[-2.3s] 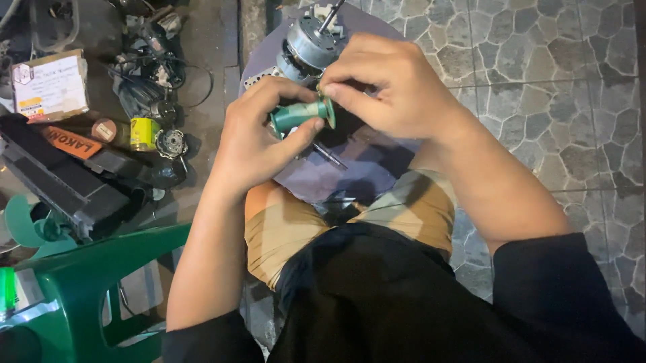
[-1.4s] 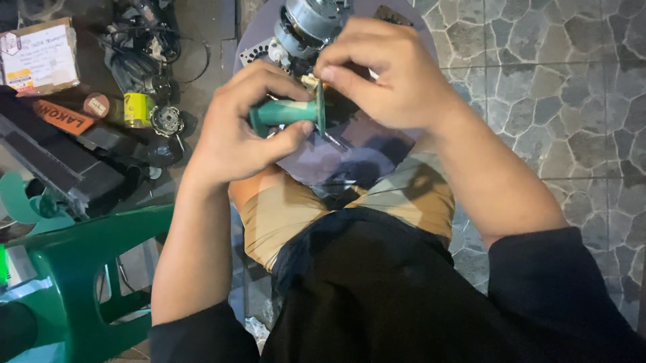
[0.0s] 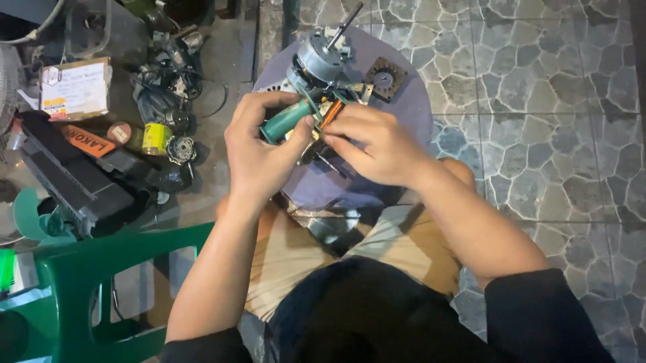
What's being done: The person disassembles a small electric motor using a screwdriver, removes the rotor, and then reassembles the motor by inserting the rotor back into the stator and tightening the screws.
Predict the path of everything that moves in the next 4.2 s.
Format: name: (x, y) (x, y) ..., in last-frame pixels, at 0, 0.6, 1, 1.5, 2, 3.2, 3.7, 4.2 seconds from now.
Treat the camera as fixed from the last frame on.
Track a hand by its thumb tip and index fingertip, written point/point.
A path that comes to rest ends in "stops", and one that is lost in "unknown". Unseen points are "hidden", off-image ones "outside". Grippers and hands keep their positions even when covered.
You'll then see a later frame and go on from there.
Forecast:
green plastic wire spool: (289, 120) (307, 136) (305, 110) (310, 122) (307, 121) (292, 108) (290, 120) (300, 114)
left hand: (307, 120)/(292, 98) (325, 147)/(323, 121) (324, 115)/(311, 93) (330, 136)/(323, 108) (322, 134)/(318, 108) (308, 114)/(299, 92) (309, 129)/(301, 107) (319, 117)/(311, 98)
right hand: (327, 135)/(327, 138) (334, 93)/(324, 94) (346, 131)/(339, 131) (343, 84)/(337, 87) (332, 88)/(321, 84) (329, 118)/(326, 126) (328, 102)/(323, 106) (334, 104)/(323, 110)

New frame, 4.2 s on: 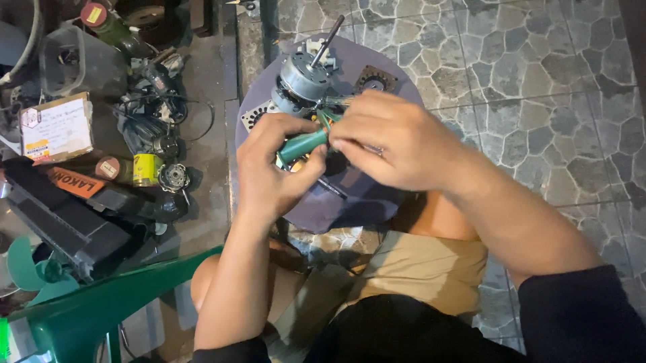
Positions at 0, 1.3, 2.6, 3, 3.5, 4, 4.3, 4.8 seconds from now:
green plastic wire spool: (303, 145) (308, 154) (315, 160) (299, 148) (295, 149) (312, 161) (308, 154) (295, 145)
left hand: (323, 146)/(313, 128) (330, 153)/(319, 140) (331, 170)/(323, 148) (317, 146)/(308, 135) (314, 146)/(303, 134) (335, 165)/(327, 149) (326, 156)/(319, 143) (309, 145)/(300, 131)
right hand: (339, 135)/(328, 141) (340, 137)/(335, 146) (338, 113)/(333, 108) (340, 158)/(328, 159) (337, 170)/(335, 173) (345, 135)/(336, 148) (348, 161)/(337, 165) (338, 178)/(338, 182)

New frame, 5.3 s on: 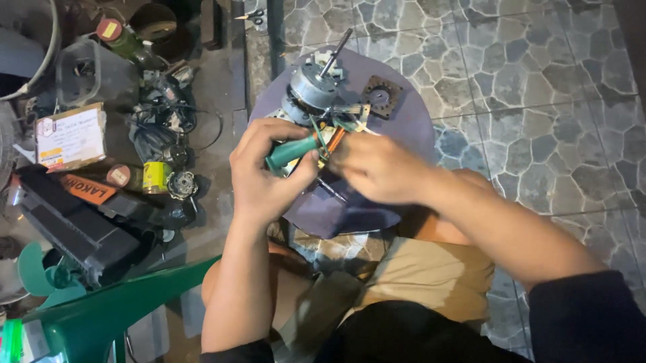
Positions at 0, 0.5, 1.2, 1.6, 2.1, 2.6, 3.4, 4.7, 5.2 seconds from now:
green plastic wire spool: (295, 149) (315, 165) (305, 163) (309, 158) (304, 150) (300, 154) (303, 153) (298, 157) (304, 164)
left hand: (311, 146)/(303, 134) (336, 170)/(329, 152) (327, 168)/(316, 151) (329, 161)/(318, 147) (318, 150)/(309, 136) (321, 153)/(309, 139) (319, 153)/(309, 140) (320, 157)/(306, 143) (326, 170)/(316, 151)
right hand: (341, 166)/(343, 172) (339, 129)/(330, 131) (340, 148)/(333, 152) (336, 128)/(332, 130) (345, 174)/(337, 173) (345, 168)/(346, 172) (342, 178)/(331, 181) (340, 176)/(337, 178) (343, 149)/(338, 158)

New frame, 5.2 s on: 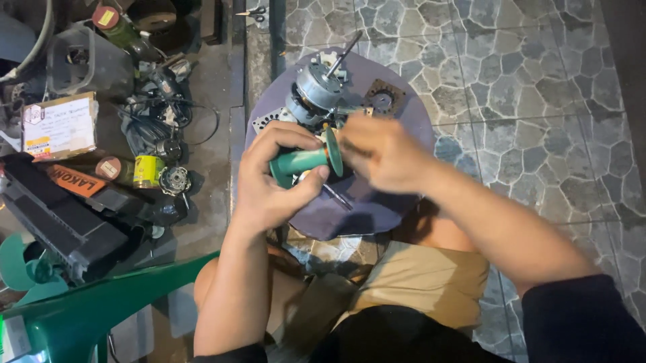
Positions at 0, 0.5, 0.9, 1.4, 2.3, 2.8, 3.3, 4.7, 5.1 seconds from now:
green plastic wire spool: (304, 160) (311, 159) (280, 158) (303, 174) (288, 158) (283, 143) (269, 141) (267, 145) (274, 164)
left hand: (326, 167)/(316, 148) (324, 168)/(322, 145) (296, 166)/(285, 146) (316, 187)/(309, 165) (302, 169)/(290, 147) (299, 153)/(291, 133) (280, 150)/(265, 127) (282, 152)/(266, 134) (290, 169)/(278, 153)
right hand: (342, 146)/(337, 155) (337, 122)/(322, 128) (322, 169)/(327, 175) (327, 137)/(322, 136) (322, 132)/(312, 129) (314, 133)/(306, 129) (309, 154)/(297, 149) (311, 163)/(307, 159) (308, 171)/(301, 171)

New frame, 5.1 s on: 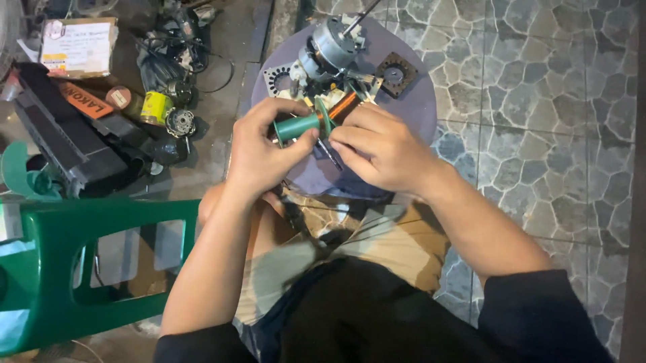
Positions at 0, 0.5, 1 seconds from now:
green plastic wire spool: (300, 125) (308, 139) (322, 137)
left hand: (314, 134)/(306, 115) (325, 150)/(318, 130) (332, 150)/(329, 129)
right hand: (334, 139)/(326, 137) (338, 127)/(335, 134) (351, 110)/(345, 106)

